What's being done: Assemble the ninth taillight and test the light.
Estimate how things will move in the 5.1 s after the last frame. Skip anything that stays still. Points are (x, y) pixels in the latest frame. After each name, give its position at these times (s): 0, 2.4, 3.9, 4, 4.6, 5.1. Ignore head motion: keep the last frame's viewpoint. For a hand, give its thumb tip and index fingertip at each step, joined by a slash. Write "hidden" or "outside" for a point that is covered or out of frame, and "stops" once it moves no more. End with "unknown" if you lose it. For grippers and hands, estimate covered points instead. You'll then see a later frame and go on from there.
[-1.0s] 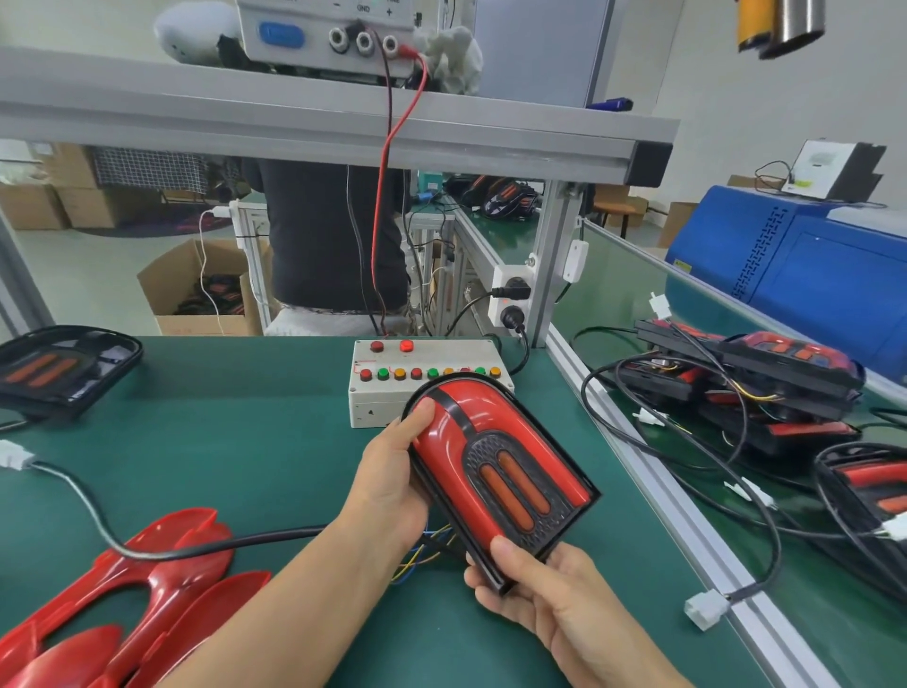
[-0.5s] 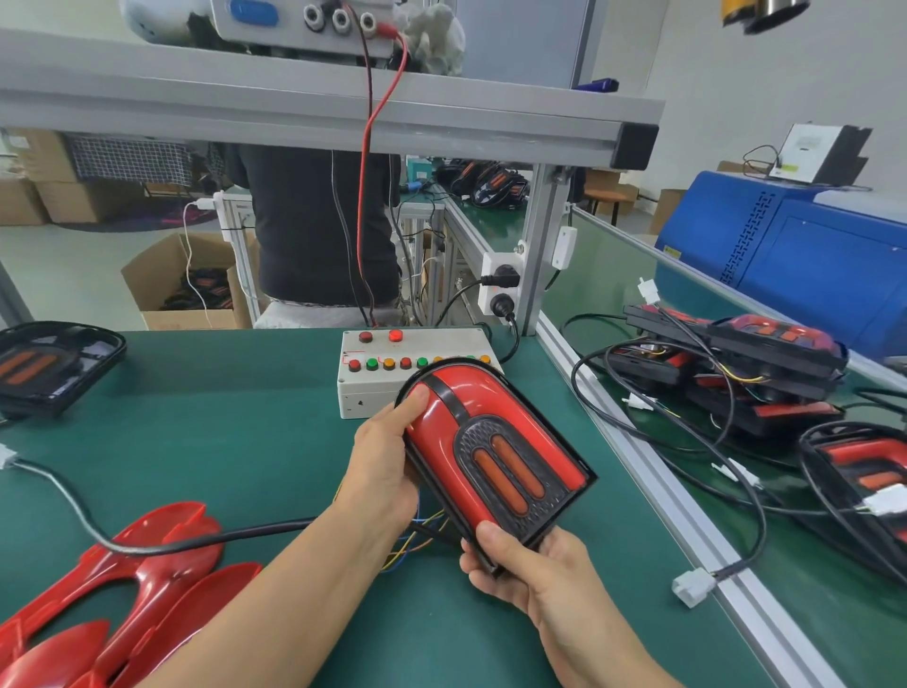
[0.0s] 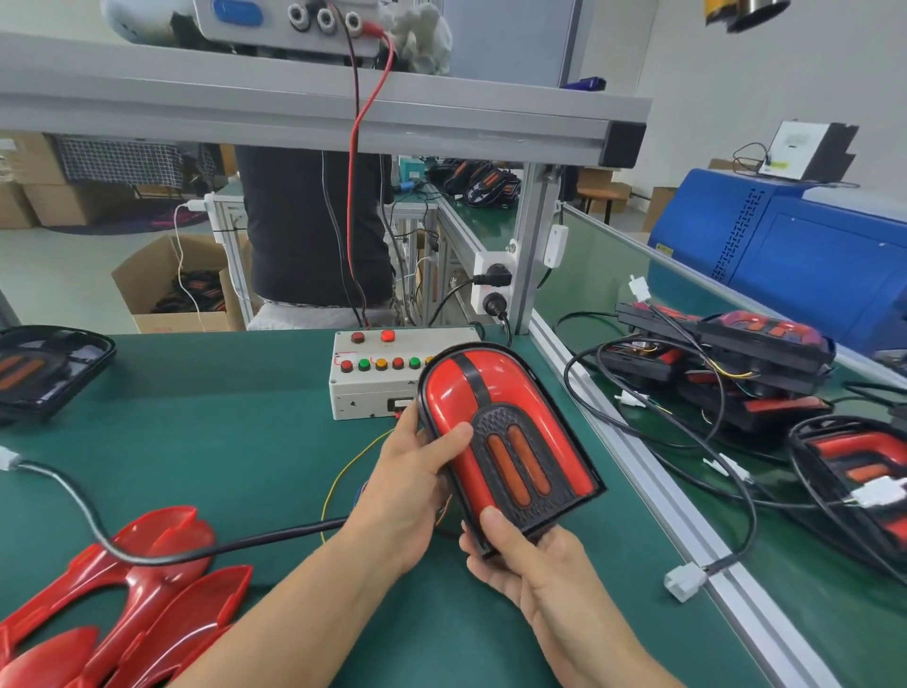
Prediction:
red and black taillight with cable: (507, 444) (632, 416) (546, 457) stops
coloured test wires with white plug: (340, 485) (340, 485) (340, 485) (340, 485) (340, 485) (424, 499)
left hand: (472, 429)/(468, 398) (298, 594)/(347, 515) (391, 423)/(416, 418) (396, 442)/(429, 420) (405, 459)/(424, 453) (440, 521)/(444, 503)
right hand: (484, 520)/(465, 508) (740, 389)/(667, 364) (422, 483)/(424, 385) (454, 442)/(434, 388) (796, 384)/(750, 376) (726, 408)/(686, 410)

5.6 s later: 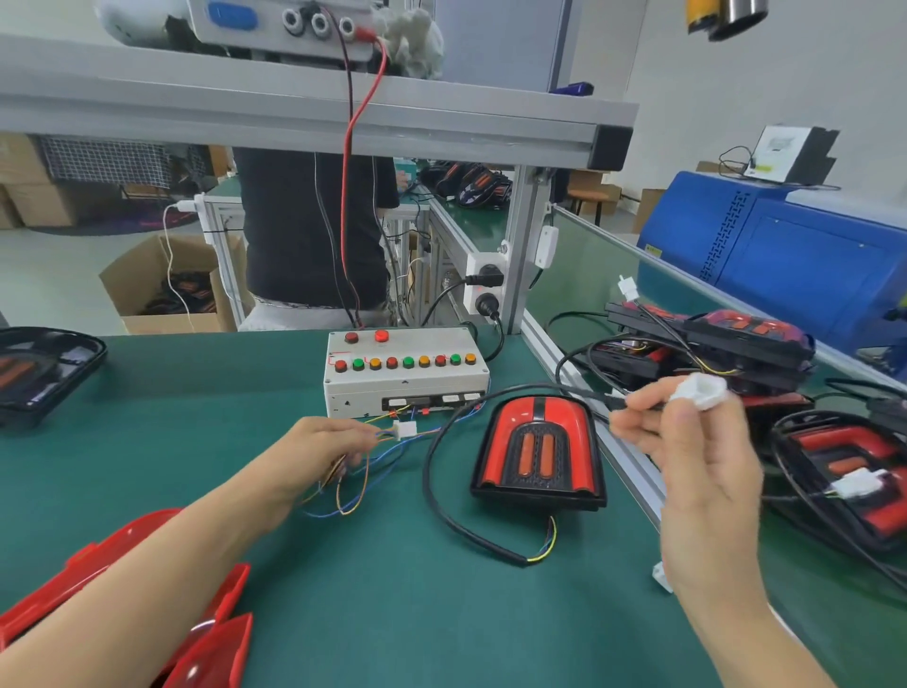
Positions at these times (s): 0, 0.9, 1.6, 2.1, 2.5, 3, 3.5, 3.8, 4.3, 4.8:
red and black taillight with cable: (539, 452) (539, 452) (539, 452) (539, 452) (539, 452) (539, 452) (539, 452) (539, 450) (565, 456) (558, 429)
coloured test wires with white plug: (371, 448) (337, 467) (314, 488) (313, 492) (311, 488) (318, 498) (326, 476) (358, 454) (324, 472) (324, 472)
left hand: (381, 446)/(389, 445) (370, 438)/(377, 435) (354, 467)/(365, 475) (365, 474)/(366, 477) (359, 463)/(366, 470) (366, 477)/(371, 480) (334, 527)/(353, 516) (360, 504)/(391, 479) (416, 522)/(491, 454) (439, 546)/(501, 507)
right hand: (680, 399)/(650, 398) (363, 524)/(384, 520) (381, 499)/(395, 508) (383, 493)/(396, 501) (381, 491)/(396, 496) (364, 493)/(382, 506) (472, 454)/(486, 410) (557, 438)/(562, 436) (580, 449)/(576, 438) (584, 430)/(574, 417)

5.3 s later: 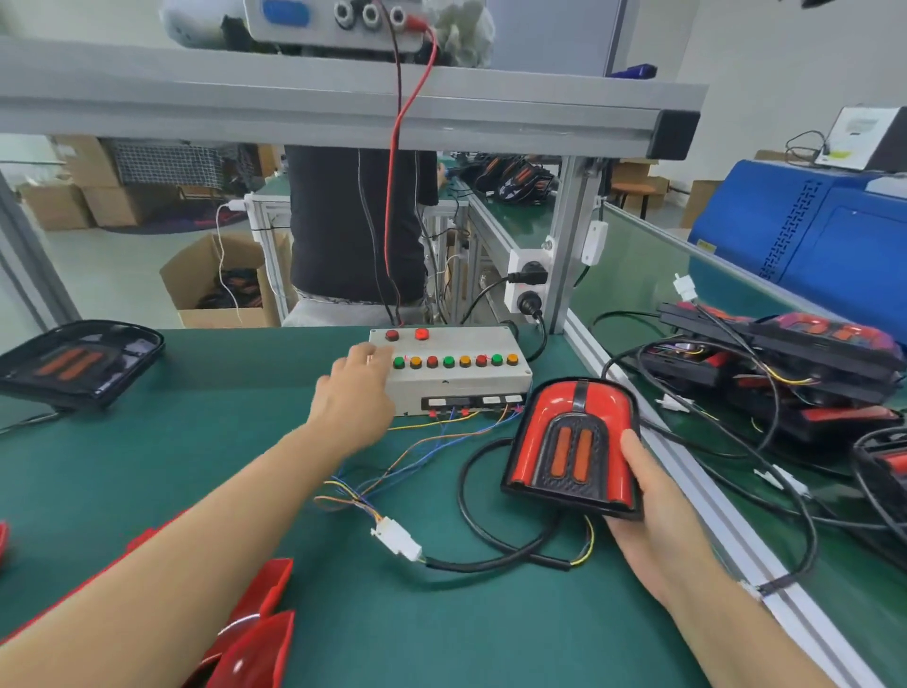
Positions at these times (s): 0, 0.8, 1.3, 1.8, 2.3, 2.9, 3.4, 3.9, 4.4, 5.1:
red and black taillight with cable: (575, 447) (587, 441) (582, 441) (582, 439) (582, 440) (584, 441) (589, 441) stops
left hand: (374, 393)/(388, 345) (363, 381)/(382, 350) (363, 381)/(383, 345) (462, 397)/(485, 327) (490, 413)/(489, 345) (489, 411)/(494, 350) (474, 404)/(494, 350) (467, 401)/(495, 348) stops
right hand: (621, 431)/(584, 420) (625, 436)/(590, 425) (625, 436)/(586, 424) (624, 436)/(586, 421) (621, 435)/(584, 421) (625, 439)/(584, 424) (639, 433)/(591, 422) (647, 428)/(600, 418) stops

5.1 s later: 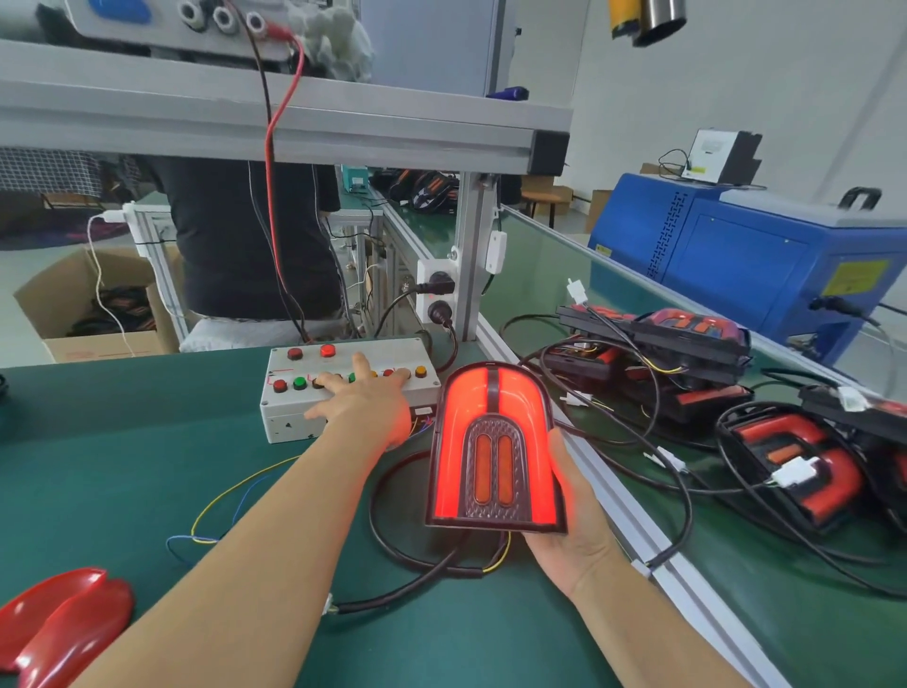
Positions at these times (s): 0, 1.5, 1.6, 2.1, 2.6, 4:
red and black taillight with cable: (495, 448) (493, 451) (492, 451) (493, 451) (517, 462) (502, 465)
coloured test wires with white plug: (220, 518) (220, 518) (220, 518) (220, 518) (220, 518) (306, 520)
left hand: (369, 420)/(404, 365) (370, 400)/(410, 361) (371, 400)/(410, 358) (368, 398)/(411, 361) (370, 398)/(411, 363) (335, 561)/(351, 546)
right hand: (546, 431)/(504, 426) (551, 427)/(503, 424) (551, 428)/(502, 425) (550, 427)/(504, 425) (564, 425)/(537, 428) (351, 551)/(377, 593)

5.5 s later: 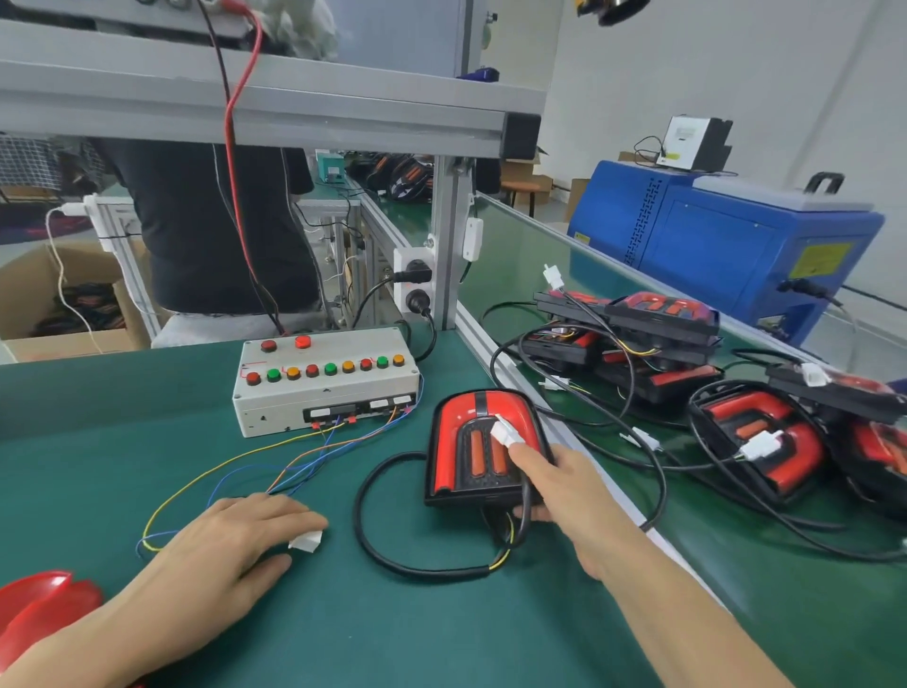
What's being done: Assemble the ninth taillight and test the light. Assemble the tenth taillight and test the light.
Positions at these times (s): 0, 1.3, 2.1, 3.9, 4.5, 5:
red and black taillight with cable: (485, 448) hidden hidden hidden hidden (774, 385)
coloured test wires with white plug: (269, 489) hidden (304, 462) (304, 462) (304, 462) (277, 485)

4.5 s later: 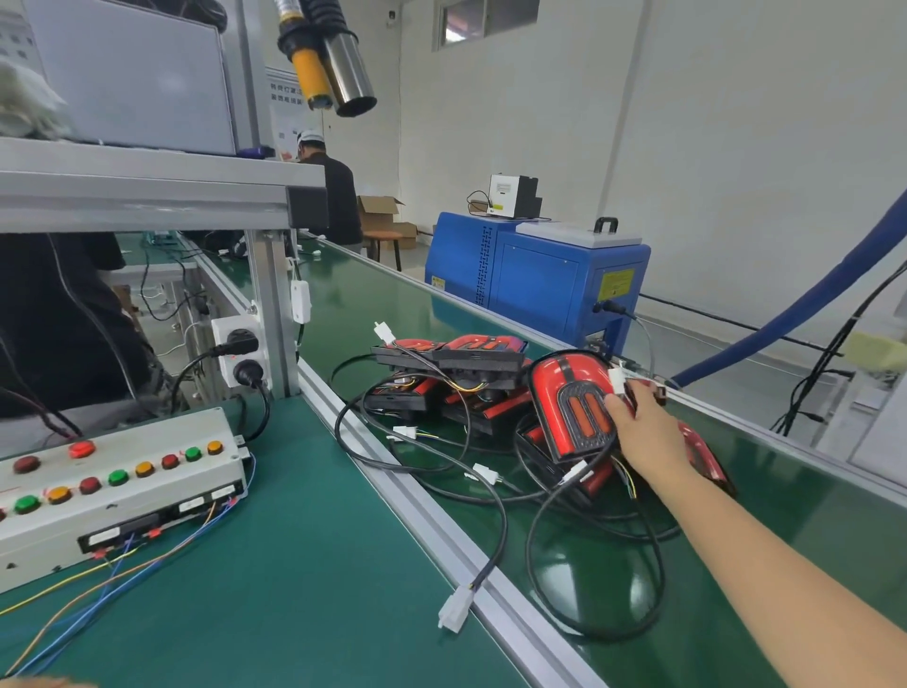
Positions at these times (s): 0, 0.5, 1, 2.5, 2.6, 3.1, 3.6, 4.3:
coloured test wires with white plug: (78, 617) (39, 653) (49, 644) outside stops
black taillight housing with orange strips: hidden hidden hidden outside outside outside outside (38, 573)

